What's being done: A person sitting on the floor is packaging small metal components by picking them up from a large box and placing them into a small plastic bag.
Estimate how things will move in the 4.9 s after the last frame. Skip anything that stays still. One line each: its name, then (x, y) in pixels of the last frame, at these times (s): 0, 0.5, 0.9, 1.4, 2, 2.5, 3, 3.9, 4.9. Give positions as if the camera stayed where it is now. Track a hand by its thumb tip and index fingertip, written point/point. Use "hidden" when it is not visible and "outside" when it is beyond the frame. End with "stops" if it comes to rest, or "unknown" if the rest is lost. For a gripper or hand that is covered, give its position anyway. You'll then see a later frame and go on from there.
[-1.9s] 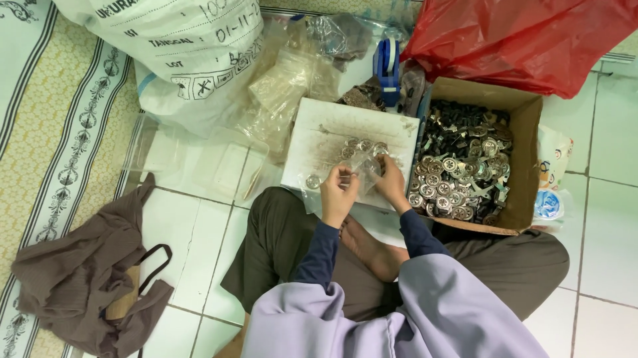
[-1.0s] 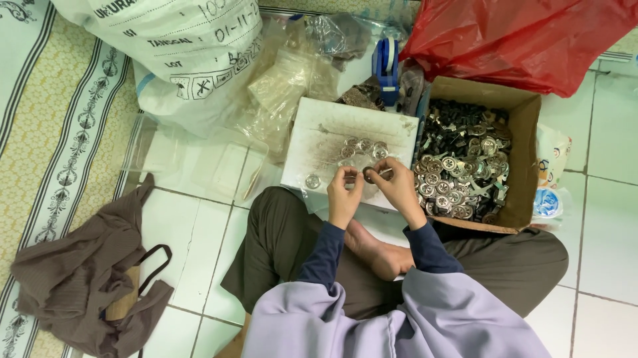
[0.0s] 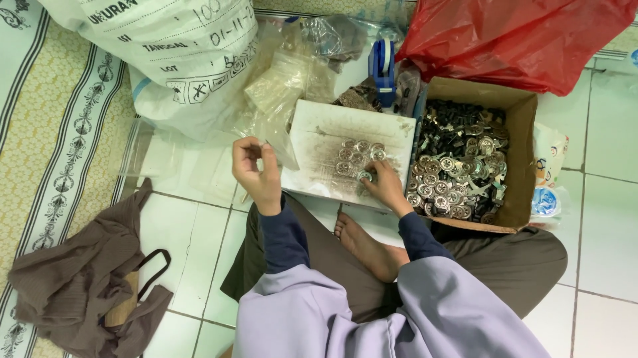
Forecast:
small clear plastic bag: (278, 147) (366, 171) (366, 176) (364, 180) (293, 153) (363, 163) (369, 160) (334, 158) (297, 160)
left hand: (265, 143)/(262, 144) (359, 162)/(356, 163) (355, 172)/(352, 173) (355, 171)/(351, 171) (274, 145)/(275, 147) (351, 159)/(348, 160) (360, 163)/(357, 163) (315, 146)/(314, 148) (277, 147)/(278, 149)
right hand: (363, 181)/(368, 169) (360, 182)/(371, 169) (383, 170)/(386, 169) (370, 177)/(375, 172) (375, 160)/(386, 143) (378, 163)/(382, 152) (387, 164)/(389, 157) (379, 158)/(383, 155) (345, 170)/(348, 147)

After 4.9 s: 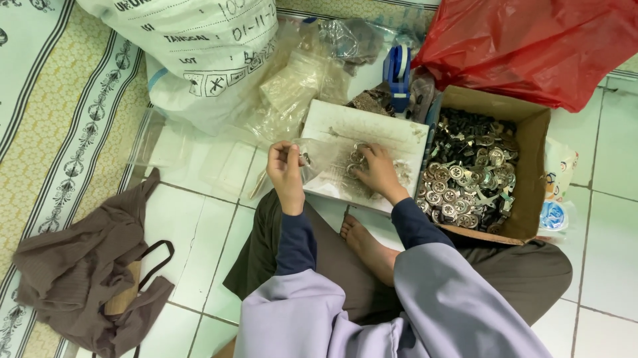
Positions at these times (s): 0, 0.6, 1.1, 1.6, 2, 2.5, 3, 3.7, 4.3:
small clear plastic bag: (313, 159) (354, 167) (385, 167) (320, 158) (366, 166) (360, 162) (339, 157) (367, 170) (375, 164)
round silver metal piece: hidden (373, 150) (408, 171) (418, 159) (418, 157) (390, 152) hidden hidden hidden
round silver metal piece: (377, 148) (377, 148) (377, 148) (377, 148) (377, 148) (377, 148) (370, 154) (382, 161) (397, 160)
left hand: (294, 145)/(294, 147) (344, 154)/(342, 156) (374, 158)/(370, 158) (293, 145)/(293, 147) (345, 149)/(342, 149) (345, 153)/(343, 154) (312, 147)/(311, 149) (353, 154)/(351, 156) (358, 157)/(355, 158)
right hand: (355, 172)/(360, 149) (376, 170)/(371, 154) (403, 168)/(407, 148) (419, 153)/(424, 150) (423, 152)/(428, 149) (376, 146)/(376, 139) (367, 168)/(364, 154) (380, 173)/(381, 160) (395, 150)/(404, 146)

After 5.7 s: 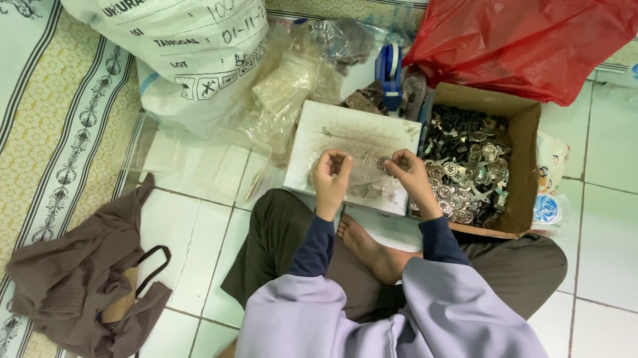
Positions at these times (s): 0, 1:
round silver metal piece: (384, 164) (361, 188)
right hand: (385, 164)/(391, 160) (349, 199)/(366, 167)

